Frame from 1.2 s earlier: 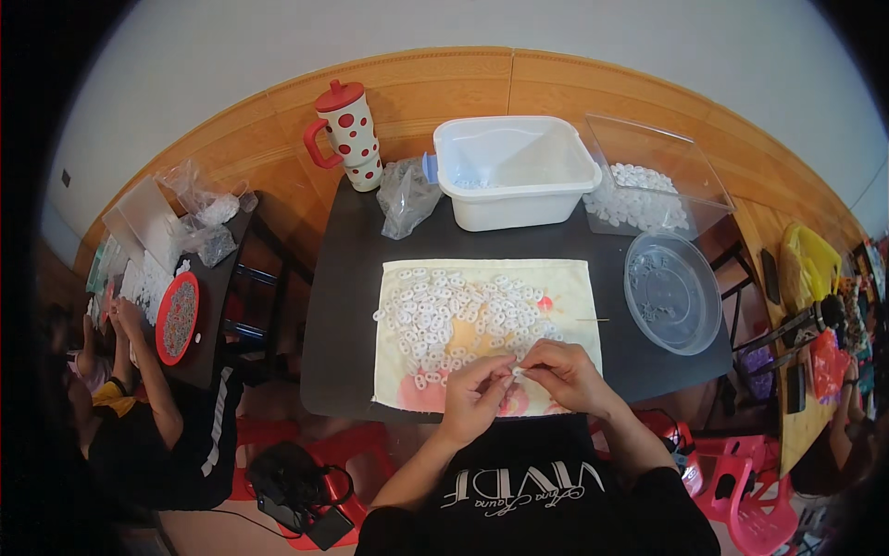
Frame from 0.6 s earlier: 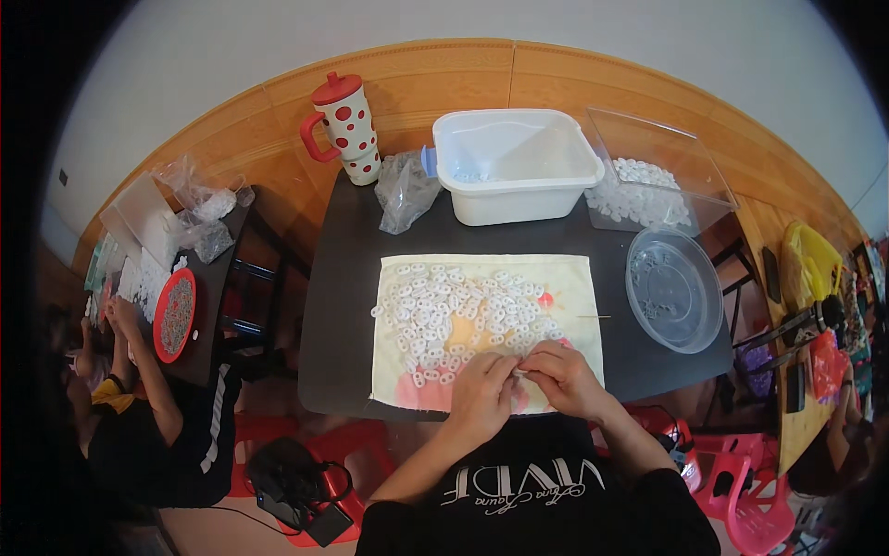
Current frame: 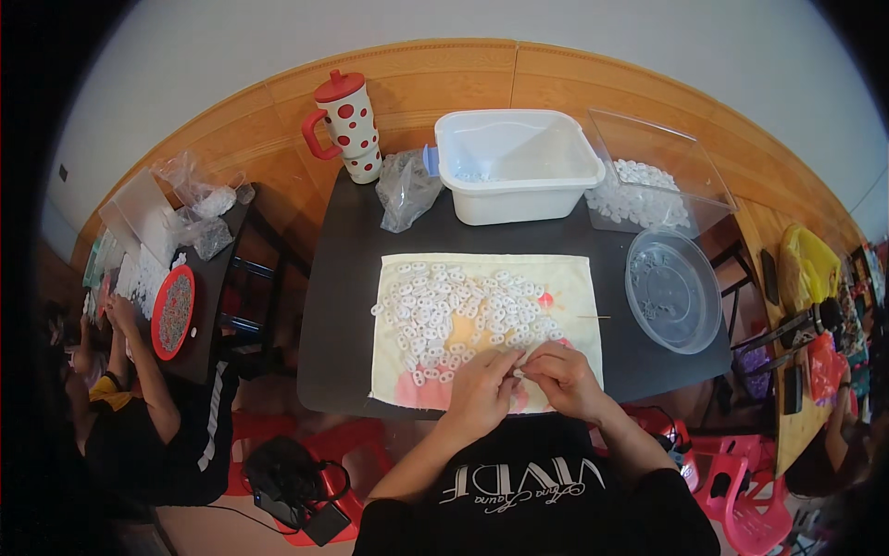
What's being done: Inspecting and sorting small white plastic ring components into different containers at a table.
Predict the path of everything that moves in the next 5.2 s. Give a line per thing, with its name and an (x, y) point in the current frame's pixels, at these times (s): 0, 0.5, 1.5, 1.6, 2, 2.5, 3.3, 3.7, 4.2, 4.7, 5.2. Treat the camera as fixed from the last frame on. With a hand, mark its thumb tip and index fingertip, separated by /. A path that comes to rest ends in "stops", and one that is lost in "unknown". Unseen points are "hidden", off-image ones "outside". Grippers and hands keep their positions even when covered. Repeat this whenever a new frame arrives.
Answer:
left hand: (508, 377)/(520, 351) (511, 380)/(522, 352) (506, 391)/(513, 384) (505, 392)/(513, 384) (504, 394)/(507, 389) (514, 385)/(517, 364) (517, 387)/(519, 368) (524, 380)/(530, 363) (511, 375)/(515, 358) (500, 371)/(514, 347) (522, 376)/(525, 355)
right hand: (535, 376)/(526, 370) (538, 378)/(528, 375) (539, 395)/(526, 389) (538, 396)/(526, 390) (539, 399)/(527, 392) (536, 377)/(534, 374) (549, 336)/(547, 326) (543, 379)/(537, 371) (548, 322)/(550, 318) (530, 380)/(532, 372) (539, 375)/(539, 370)

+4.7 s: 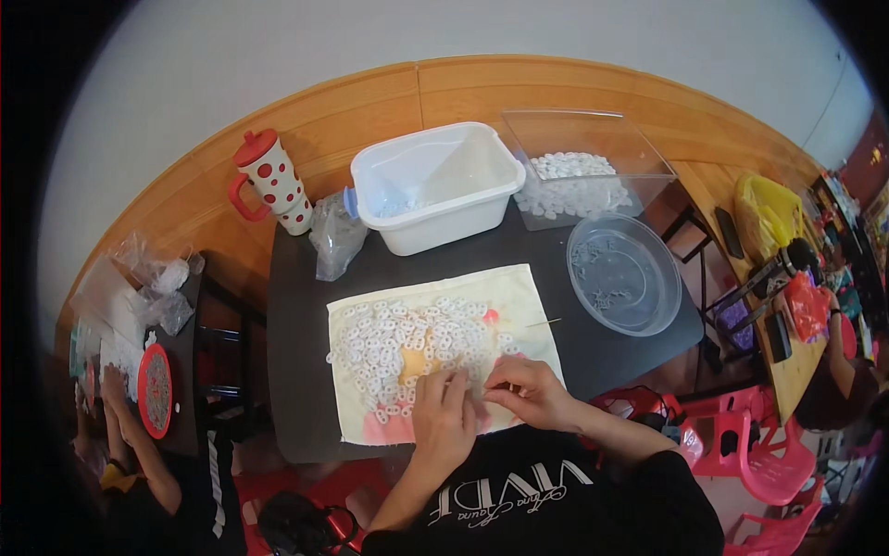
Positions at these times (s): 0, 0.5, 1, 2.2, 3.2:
left hand: (461, 395)/(467, 370) (482, 395)/(480, 375) (482, 395)/(486, 381) (481, 392)/(482, 373) (489, 400)/(474, 365)
right hand: (490, 398)/(490, 390) (497, 392)/(495, 387) (619, 245)/(611, 238) (500, 381)/(497, 381) (492, 389)/(495, 386)

